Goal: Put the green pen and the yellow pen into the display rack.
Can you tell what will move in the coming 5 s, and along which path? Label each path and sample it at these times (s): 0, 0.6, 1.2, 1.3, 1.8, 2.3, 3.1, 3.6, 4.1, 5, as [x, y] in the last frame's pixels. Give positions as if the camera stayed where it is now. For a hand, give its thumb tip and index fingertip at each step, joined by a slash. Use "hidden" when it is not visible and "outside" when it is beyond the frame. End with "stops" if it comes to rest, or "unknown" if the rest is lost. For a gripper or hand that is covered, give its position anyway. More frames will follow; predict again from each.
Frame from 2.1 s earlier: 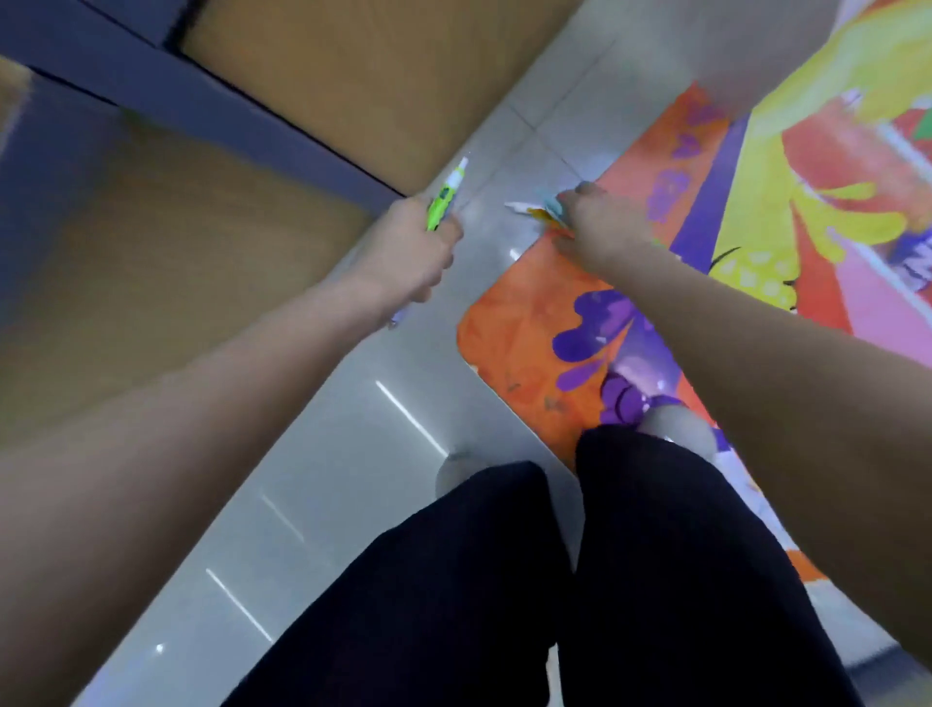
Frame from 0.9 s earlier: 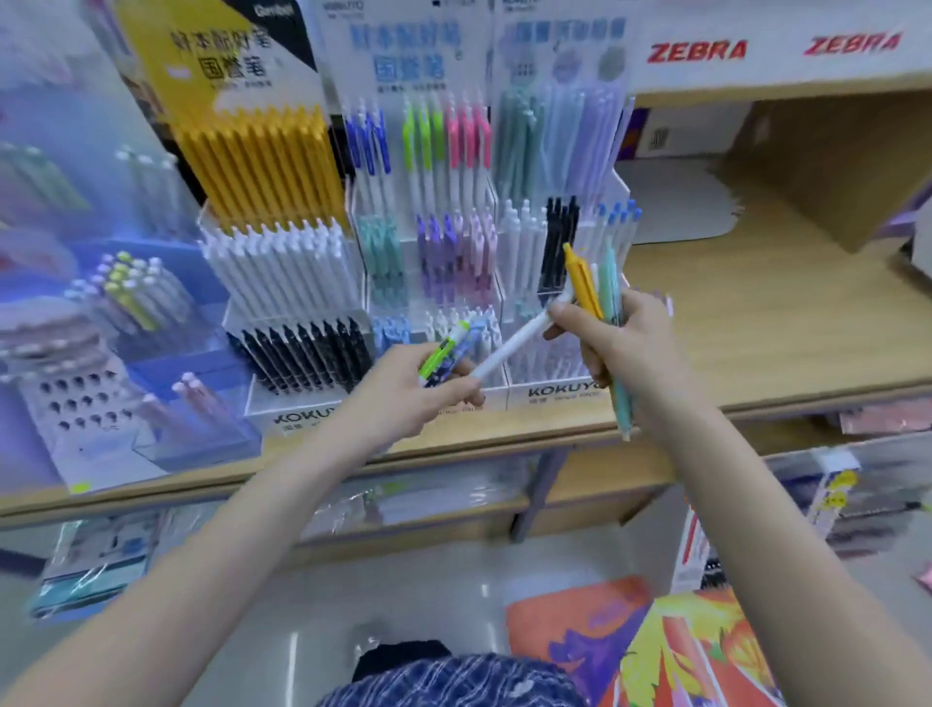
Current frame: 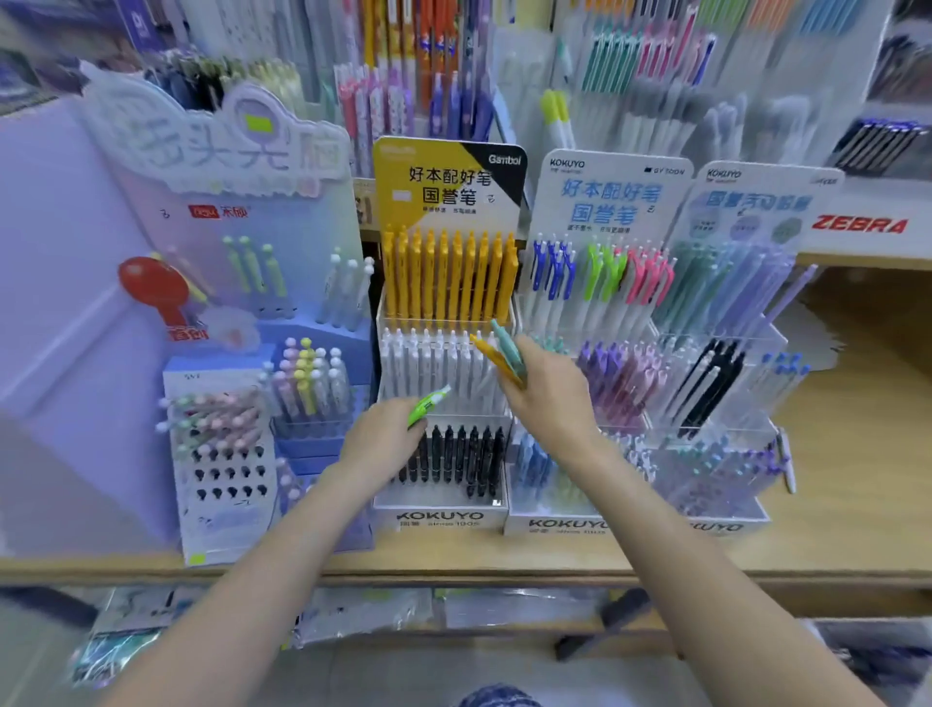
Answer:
white pen with lime green clip: [422, 408] [414, 404] [411, 400] [420, 400] [480, 369] [621, 294] hidden hidden hidden hidden
yellow pen: [497, 360] [472, 376] [473, 353] [470, 351] [586, 339] [695, 275] [637, 253] [638, 246] [649, 249] [769, 345]
mint teal pen: [511, 354] [482, 363] [492, 347] [495, 354] [607, 358] [711, 292] [653, 242] [652, 233] [669, 239] [783, 358]
light blue pen: hidden hidden hidden hidden hidden [574, 288] [559, 301] [558, 299] [559, 297] [671, 355]
left hand: [423, 416]/[420, 424] [410, 413]/[396, 427] [428, 406]/[428, 423] [443, 408]/[443, 420] [499, 374]/[497, 379] [591, 312]/[588, 309] [562, 306]/[554, 327] [560, 306]/[552, 326] [562, 305]/[555, 319] [560, 384]/[576, 371]
right hand: [497, 364]/[509, 357] [479, 381]/[488, 380] [449, 363]/[461, 372] [446, 368]/[451, 372] [552, 354]/[555, 361] [656, 271]/[666, 278] [625, 262]/[653, 266] [634, 259]/[662, 260] [631, 261]/[644, 270] [731, 329]/[735, 331]

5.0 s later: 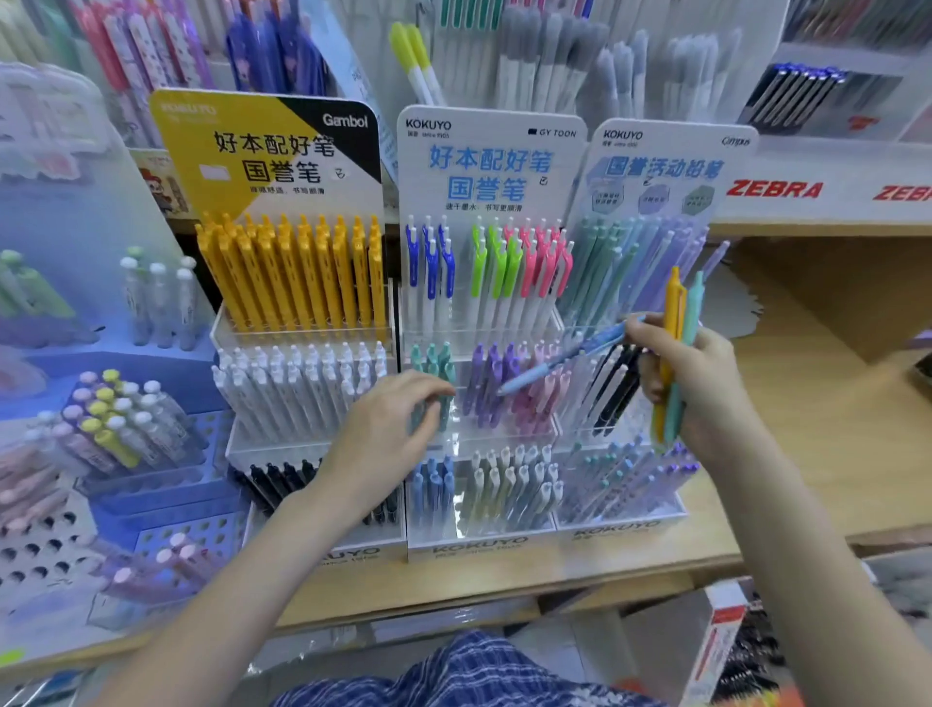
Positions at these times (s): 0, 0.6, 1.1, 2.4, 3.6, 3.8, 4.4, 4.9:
yellow pen: [668, 343] [742, 480] [577, 436] [458, 468] [355, 275] [356, 282] [369, 255] hidden
mint teal pen: [683, 357] [766, 493] [603, 451] [472, 455] [394, 220] [373, 237] [357, 260] [414, 346]
light blue pen: [564, 357] [658, 516] [511, 482] [435, 501] hidden hidden hidden hidden
left hand: [435, 403]/[456, 385] [476, 486]/[497, 461] [372, 493]/[395, 455] [400, 474]/[409, 436] [304, 352]/[301, 320] [297, 353]/[298, 319] [302, 354]/[303, 321] [312, 334]/[324, 306]
right hand: [628, 323]/[631, 327] [705, 485]/[720, 512] [544, 448]/[557, 459] [435, 488]/[468, 489] [353, 252]/[384, 271] [348, 260]/[375, 272] [371, 281]/[384, 276] [387, 285]/[360, 301]

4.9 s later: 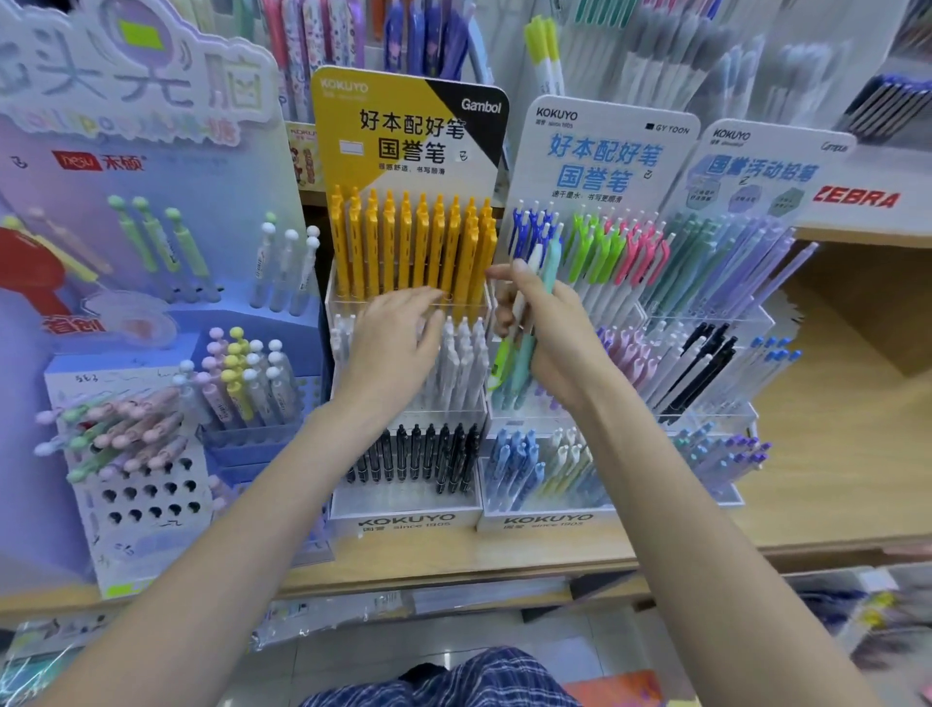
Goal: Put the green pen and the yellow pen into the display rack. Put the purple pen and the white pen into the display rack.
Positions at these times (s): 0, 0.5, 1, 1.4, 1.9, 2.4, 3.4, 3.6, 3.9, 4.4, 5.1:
white pen with lime green clip: [511, 332] [534, 322] [573, 326] [630, 279] [645, 266] [600, 246] hidden hidden hidden hidden hidden
mint teal pen: [533, 321] [662, 326] [579, 315] [659, 257] [672, 239] [581, 252] [602, 324] [616, 356] [589, 373] [562, 371] hidden
left hand: [439, 304]/[443, 280] [510, 330]/[513, 318] [566, 290]/[560, 296] [510, 316]/[514, 301] [504, 312]/[515, 294] [502, 314]/[516, 296] [507, 326]/[519, 306] [511, 358]/[524, 321] [484, 370]/[515, 328] [484, 369]/[515, 325] [597, 394]/[616, 361]
right hand: [514, 262]/[485, 276] [605, 312]/[596, 325] [553, 329]/[573, 328] [648, 267]/[639, 283] [662, 257]/[656, 283] [576, 265]/[588, 288] [604, 278]/[568, 292] [607, 312]/[592, 300] [593, 342]/[598, 343] [577, 355]/[582, 360] [711, 428]/[705, 440]

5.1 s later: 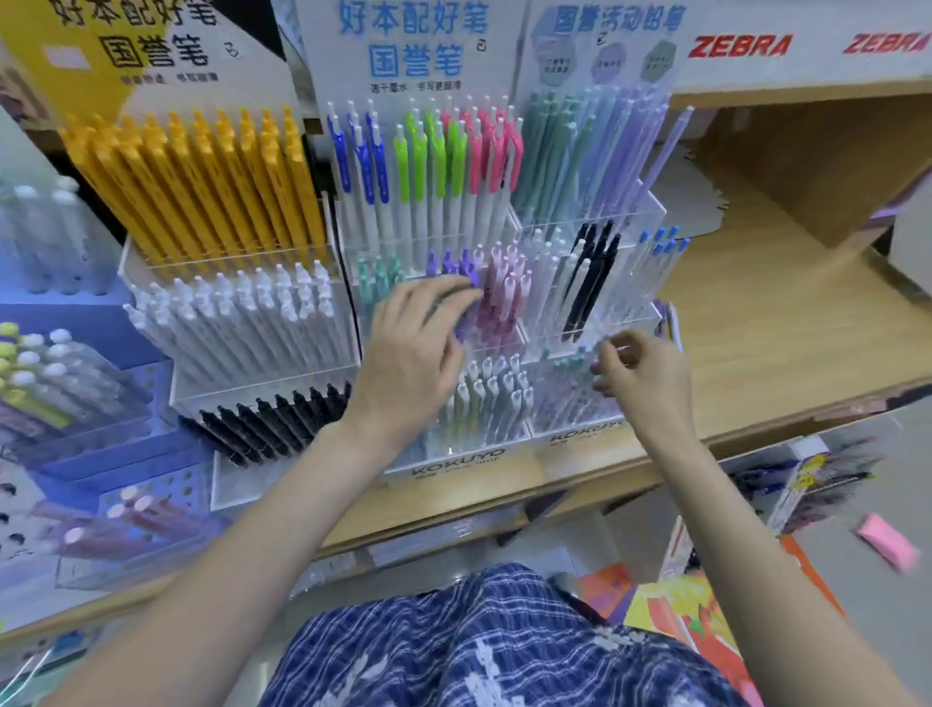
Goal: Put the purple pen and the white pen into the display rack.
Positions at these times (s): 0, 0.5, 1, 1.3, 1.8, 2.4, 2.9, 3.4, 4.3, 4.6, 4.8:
purple pen: hidden hidden [663, 315] [663, 315] [658, 307] [767, 295] [674, 337] [429, 425] [467, 287] [447, 302] [423, 310]
white pen: hidden hidden [659, 318] [659, 318] [653, 327] [743, 348] [620, 409] [399, 415] [382, 283] [321, 307] [310, 305]
white pen: hidden hidden hidden hidden hidden [694, 358] [570, 395] [334, 465] [348, 306] [297, 329] [287, 325]
light blue pen: hidden hidden [618, 332] [618, 332] hidden hidden [604, 366] [325, 466] [328, 294] [268, 320] [256, 317]
white pen with dark blue clip: hidden hidden [726, 294] [726, 294] [706, 301] [853, 287] [791, 420] hidden hidden hidden hidden
bunch of purple, green and cream pens: hidden [683, 326] [683, 326] [687, 337] [686, 327] [759, 308] [859, 338] [610, 408] [596, 277] [489, 243] [460, 258]
left hand: [448, 328]/[468, 286] [709, 322]/[699, 316] [667, 381]/[650, 362] [655, 372]/[624, 349] [631, 355]/[602, 346] [702, 360]/[708, 357] [590, 396]/[607, 395] [375, 439]/[385, 456] [392, 316]/[382, 306] [334, 333]/[329, 336] [323, 330]/[318, 335]
right hand: [597, 341]/[594, 354] [692, 320]/[680, 297] [633, 292]/[601, 276] [625, 310]/[590, 302] [640, 349]/[648, 323] [694, 319]/[705, 326] [625, 310]/[643, 317] [472, 317]/[485, 331] [540, 241]/[541, 257] [475, 277]/[482, 281] [460, 287]/[478, 289]

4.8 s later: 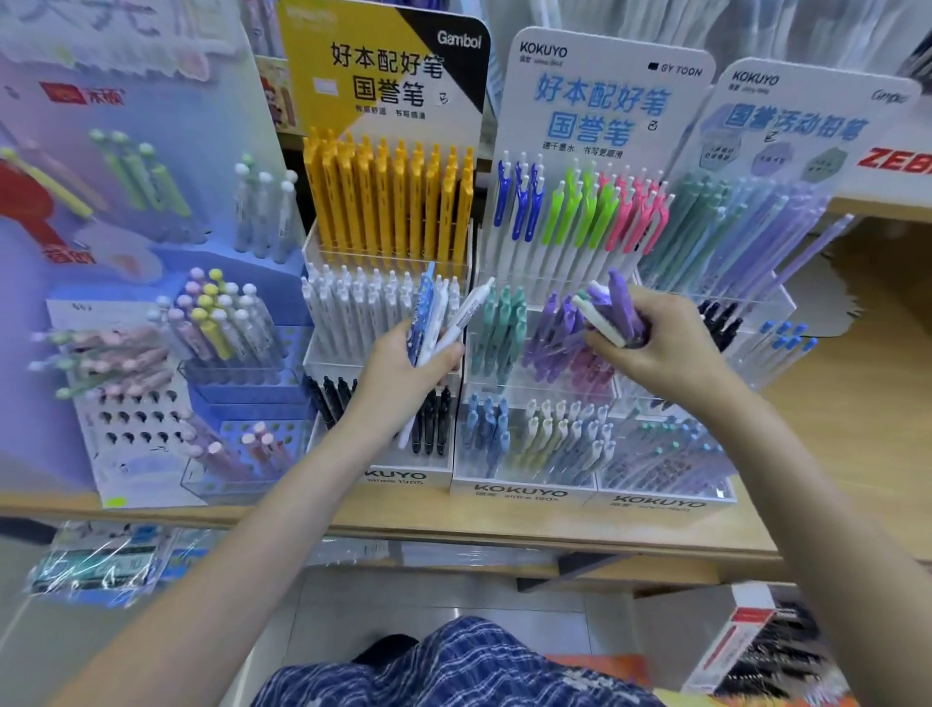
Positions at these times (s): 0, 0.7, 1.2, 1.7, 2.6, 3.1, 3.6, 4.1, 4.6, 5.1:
white pen: [462, 318] [457, 303] [467, 307] [513, 327] [371, 319] hidden hidden hidden hidden hidden
white pen: [431, 328] [433, 316] [439, 319] [445, 330] [311, 331] [323, 325] [353, 325] [382, 311] hidden hidden
light blue pen: [419, 316] [419, 296] [426, 299] [428, 308] [278, 321] [289, 316] [295, 320] [257, 322] stops
bunch of purple, green and cream pens: [613, 313] [555, 304] [534, 292] [619, 304] [382, 285] [360, 285] [362, 275] [369, 217] [306, 259] [310, 281]
left hand: [457, 339]/[454, 343] [460, 323]/[456, 320] [466, 330]/[463, 324] [470, 337]/[474, 346] [326, 340]/[320, 348] [339, 340]/[330, 353] [348, 338]/[345, 354] [285, 336]/[303, 357] [294, 337]/[309, 357] [292, 331]/[305, 352]
right hand: [585, 333]/[603, 339] [576, 315]/[582, 314] [563, 304]/[570, 306] [567, 298]/[571, 303] [415, 315]/[425, 311] [403, 307]/[410, 308] [363, 296]/[376, 299] [398, 260]/[425, 256] [373, 272]/[385, 267] [370, 303]/[379, 298]

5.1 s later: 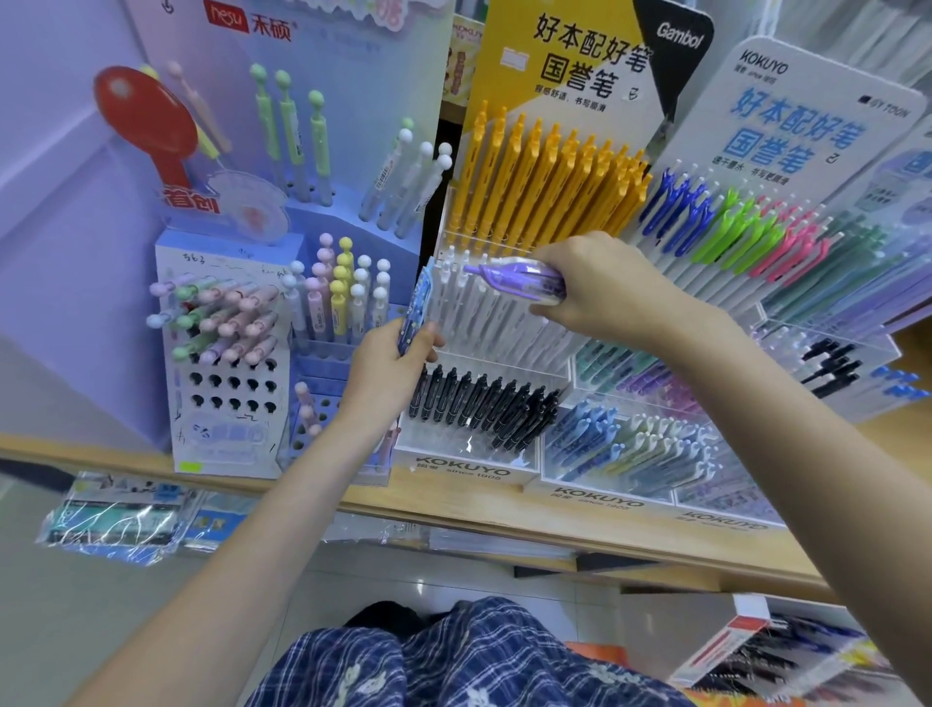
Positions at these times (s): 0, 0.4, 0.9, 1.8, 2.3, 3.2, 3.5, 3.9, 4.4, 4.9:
light blue pen: [417, 309] [420, 305] [412, 312] [458, 311] [464, 313] [577, 362] [678, 401] [614, 460] hidden hidden
white pen with dark blue clip: hidden hidden hidden hidden hidden hidden [580, 381] [529, 393] stops
bunch of purple, green and cream pens: [521, 278] [533, 265] [533, 278] [585, 226] [542, 266] [682, 347] [818, 417] [660, 430] [608, 447] [585, 432]
left hand: [428, 316]/[444, 341] [432, 312]/[448, 336] [424, 321]/[440, 345] [470, 323]/[471, 348] [470, 329]/[477, 352] [586, 383]/[581, 394] [599, 399]/[601, 412] [539, 395]/[553, 409] stops
right hand: [527, 300]/[544, 297] [522, 303]/[541, 294] [523, 303]/[548, 294] [552, 267]/[579, 269] [525, 294]/[556, 300] [618, 337]/[638, 347] [747, 394]/[756, 390] [636, 443]/[663, 448] [599, 459]/[618, 456] [609, 444]/[613, 445]

